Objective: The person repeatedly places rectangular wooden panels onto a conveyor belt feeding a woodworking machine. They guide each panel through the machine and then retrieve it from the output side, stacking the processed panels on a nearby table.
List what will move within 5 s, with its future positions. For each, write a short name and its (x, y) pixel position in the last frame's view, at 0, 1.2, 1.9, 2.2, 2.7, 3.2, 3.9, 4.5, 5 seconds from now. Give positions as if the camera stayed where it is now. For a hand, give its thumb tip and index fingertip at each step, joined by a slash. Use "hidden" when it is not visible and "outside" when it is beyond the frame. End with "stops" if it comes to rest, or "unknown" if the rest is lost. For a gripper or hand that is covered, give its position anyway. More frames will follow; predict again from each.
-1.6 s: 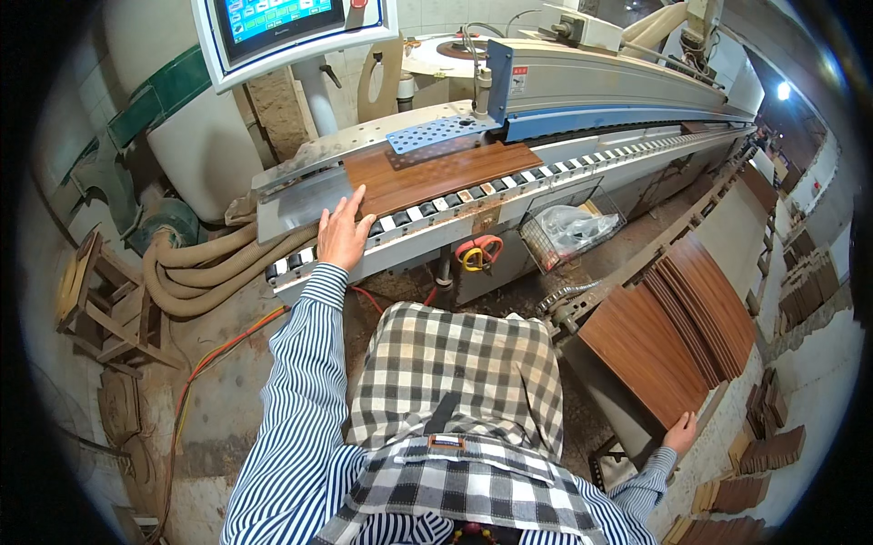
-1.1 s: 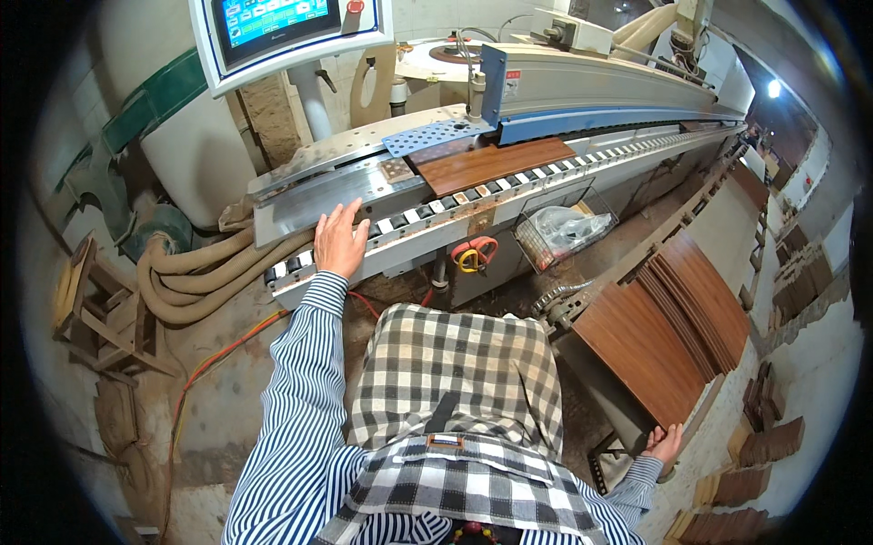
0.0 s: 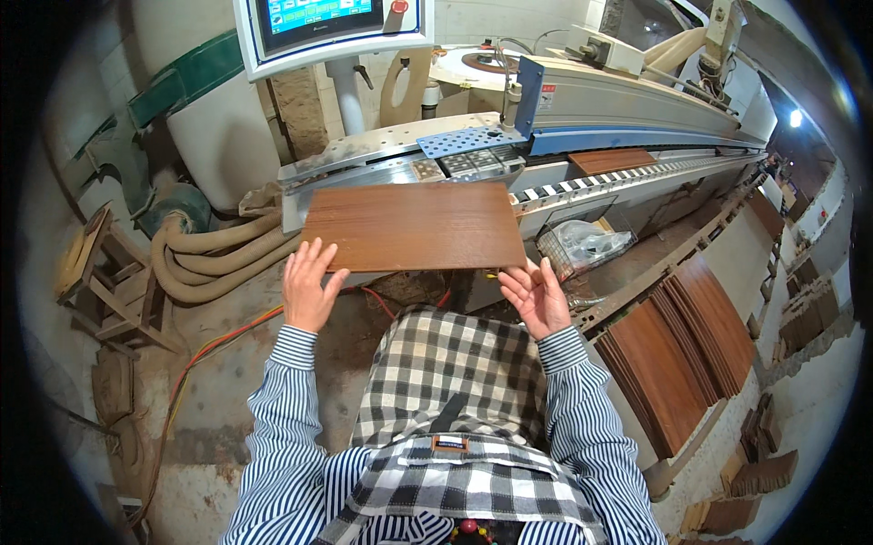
brown wood-grain panel: (413, 226) (408, 184) (403, 187) (405, 186) (416, 183) (450, 177) (672, 150) stops
brown wood-grain panel: (657, 371) (656, 367) (644, 370) (645, 369) (643, 370) (644, 371) (641, 373) (621, 354) (438, 251)
left hand: (345, 272)/(332, 247) (339, 235)/(308, 212) (340, 234)/(307, 212) (338, 235)/(307, 213) (325, 238)/(303, 215) (387, 221)/(356, 193) (405, 215)/(380, 185) (393, 251)/(377, 218) (370, 301)/(357, 260)
right hand: (549, 263)/(525, 261) (688, 425)/(690, 435) (685, 426)/(691, 429) (685, 426)/(691, 429) (685, 426)/(690, 429) (684, 427)/(689, 430) (671, 445)/(678, 448) (672, 430)/(678, 415) (556, 278)/(549, 259)

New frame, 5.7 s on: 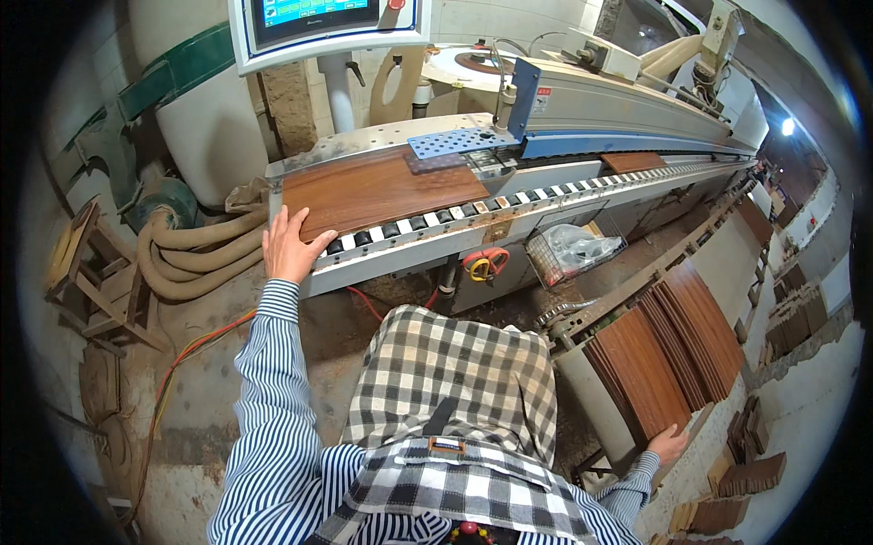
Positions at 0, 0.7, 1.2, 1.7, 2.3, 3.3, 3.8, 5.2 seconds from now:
brown wood-grain panel: (381, 191) (401, 193) (420, 190) (428, 193) (458, 183) (668, 164) stops
brown wood-grain panel: (645, 371) (632, 369) (633, 371) (632, 370) (632, 370) (640, 374) (599, 318) (387, 190)
left hand: (332, 234)/(302, 211) (328, 235)/(295, 210) (319, 239)/(290, 212) (315, 240)/(290, 214) (347, 231)/(316, 202) (395, 216)/(377, 188) (417, 270)/(401, 222) (336, 234)/(303, 210)
right hand: (677, 425)/(688, 432) (669, 425)/(675, 432) (670, 428)/(675, 433) (669, 429)/(676, 432) (669, 430)/(676, 434) (653, 445)/(658, 449) (649, 409)/(660, 393) (669, 437)/(668, 449)

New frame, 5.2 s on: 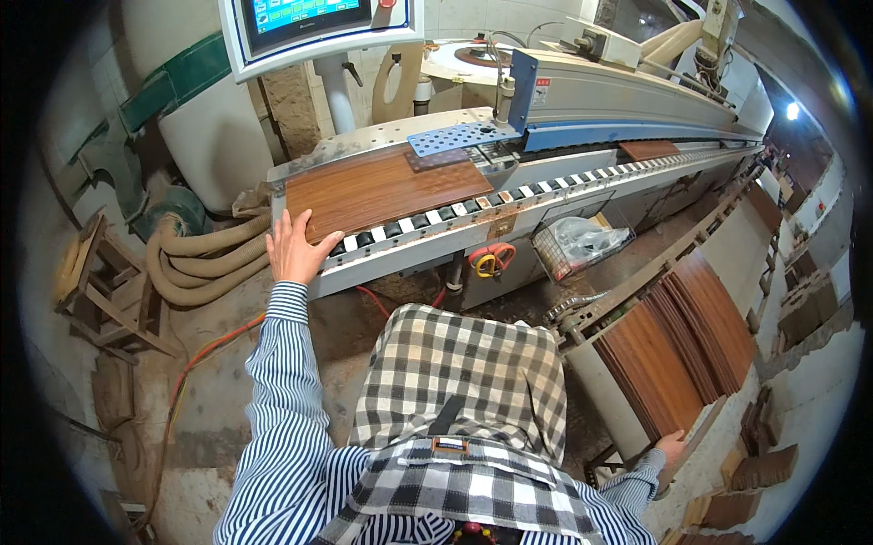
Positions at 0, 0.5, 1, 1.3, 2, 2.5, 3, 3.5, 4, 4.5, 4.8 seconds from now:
brown wood-grain panel: (385, 189) (394, 190) (387, 191) (382, 191) (400, 186) (466, 176) (661, 152) stops
brown wood-grain panel: (653, 368) (652, 368) (646, 370) (636, 368) (637, 369) (637, 371) (641, 373) (603, 324) (406, 235) (377, 193) (381, 190)
right hand: (682, 431)/(681, 443) (681, 430)/(684, 436) (674, 435)/(679, 439) (675, 431)/(680, 430) (674, 433)/(680, 431) (669, 439)/(675, 440) (662, 447)/(666, 454) (670, 408)/(677, 389) (536, 261)/(523, 246) (670, 397)/(678, 389) (673, 431)/(679, 441)

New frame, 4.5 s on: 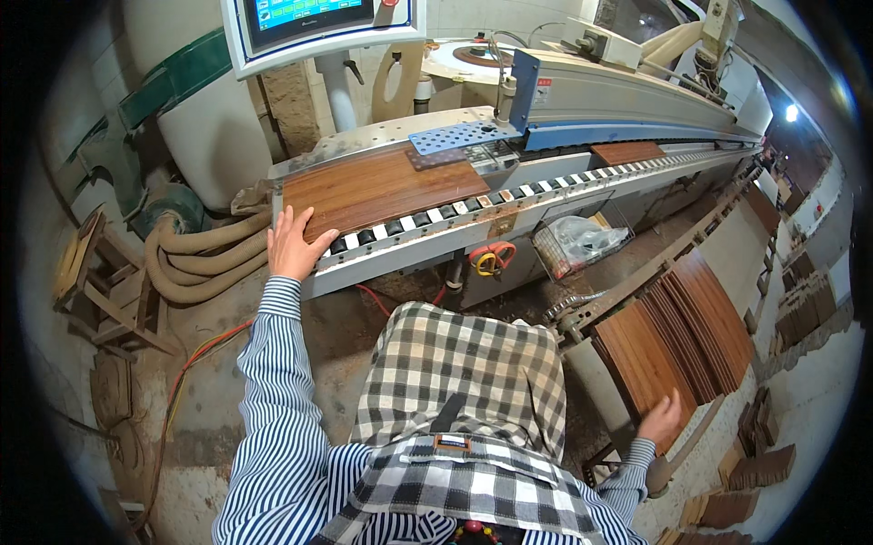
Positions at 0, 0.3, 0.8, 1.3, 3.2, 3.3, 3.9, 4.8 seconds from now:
brown wood-grain panel: (382, 189) (395, 190) (400, 191) (395, 189) (720, 166) stops
brown wood-grain panel: (645, 362) (646, 367) (642, 368) (639, 369) (639, 371) (640, 371) (520, 265) (379, 188)
left hand: (333, 233)/(306, 211) (334, 231)/(305, 209) (333, 231)/(303, 210) (332, 233)/(302, 212) (399, 210)/(387, 184) (398, 211)/(386, 184) (416, 309)/(406, 248) (321, 231)/(300, 206)
right hand: (668, 399)/(676, 391) (670, 432)/(675, 443) (667, 432)/(673, 438) (661, 442)/(661, 443) (654, 443)/(651, 440) (653, 445)/(650, 441) (615, 333)/(603, 321) (662, 420)/(675, 421)

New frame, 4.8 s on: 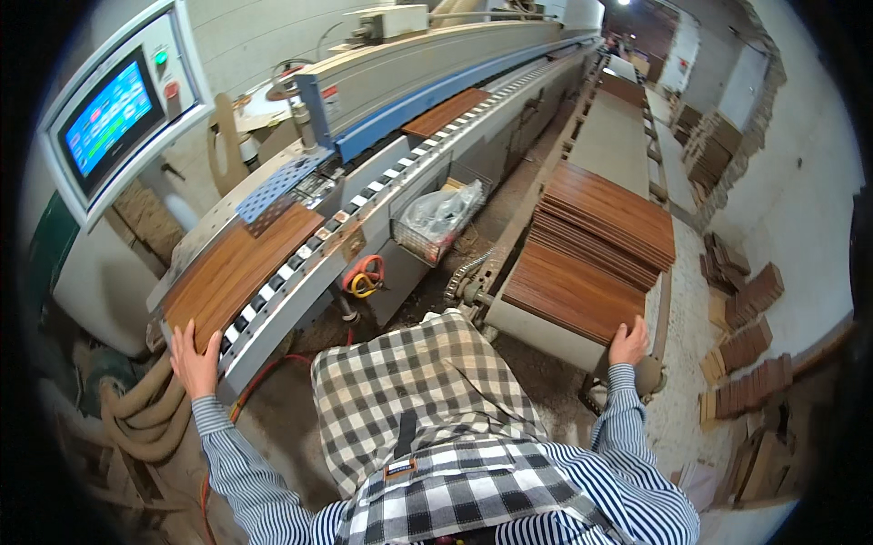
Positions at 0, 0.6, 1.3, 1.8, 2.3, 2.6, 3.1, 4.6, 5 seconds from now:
brown wood-grain panel: (239, 270) (257, 262) (258, 264) (244, 268) (223, 271) (252, 245) (398, 119) stops
brown wood-grain panel: (574, 292) (574, 292) (576, 299) (573, 296) (573, 295) (576, 297) (574, 302) (242, 271) (243, 268)
left hand: (215, 335)/(189, 322) (217, 332)/(191, 319) (213, 334)/(188, 320) (206, 346)/(185, 334) (222, 332)/(193, 319) (252, 297)/(220, 283) (259, 286)/(240, 262) (223, 330)/(188, 323) (228, 330)/(191, 322)
right hand: (621, 324)/(635, 317) (622, 345)/(639, 345) (627, 346)/(623, 350) (628, 345)/(622, 348) (630, 342)/(626, 347) (630, 343)/(628, 348) (631, 352)/(625, 351) (630, 335)/(639, 331) (639, 338)/(644, 341)

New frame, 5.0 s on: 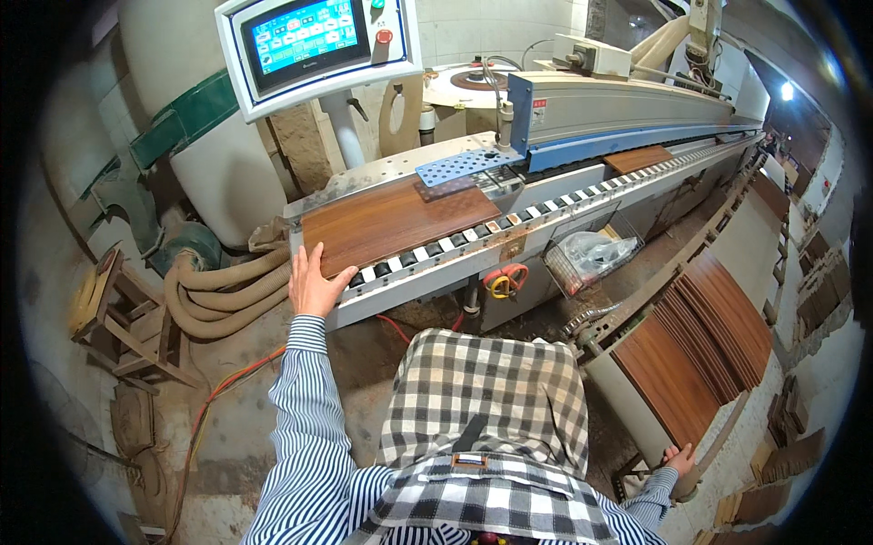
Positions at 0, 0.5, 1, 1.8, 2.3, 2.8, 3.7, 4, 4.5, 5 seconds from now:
brown wood-grain panel: (397, 223) (397, 223) (397, 223) (407, 220) (448, 211) (512, 200) (589, 184) stops
brown wood-grain panel: (667, 379) (663, 378) (662, 378) (659, 380) (657, 378) (659, 380) (484, 272) (413, 244) (394, 227) (395, 223)
right hand: (692, 443)/(694, 449) (688, 444)/(680, 451) (685, 441)/(671, 449) (684, 442)/(668, 445) (679, 445)/(667, 448) (678, 447)/(668, 447) (590, 315)/(575, 310) (555, 284)/(536, 274) (687, 437)/(695, 437) (682, 447)/(684, 450)

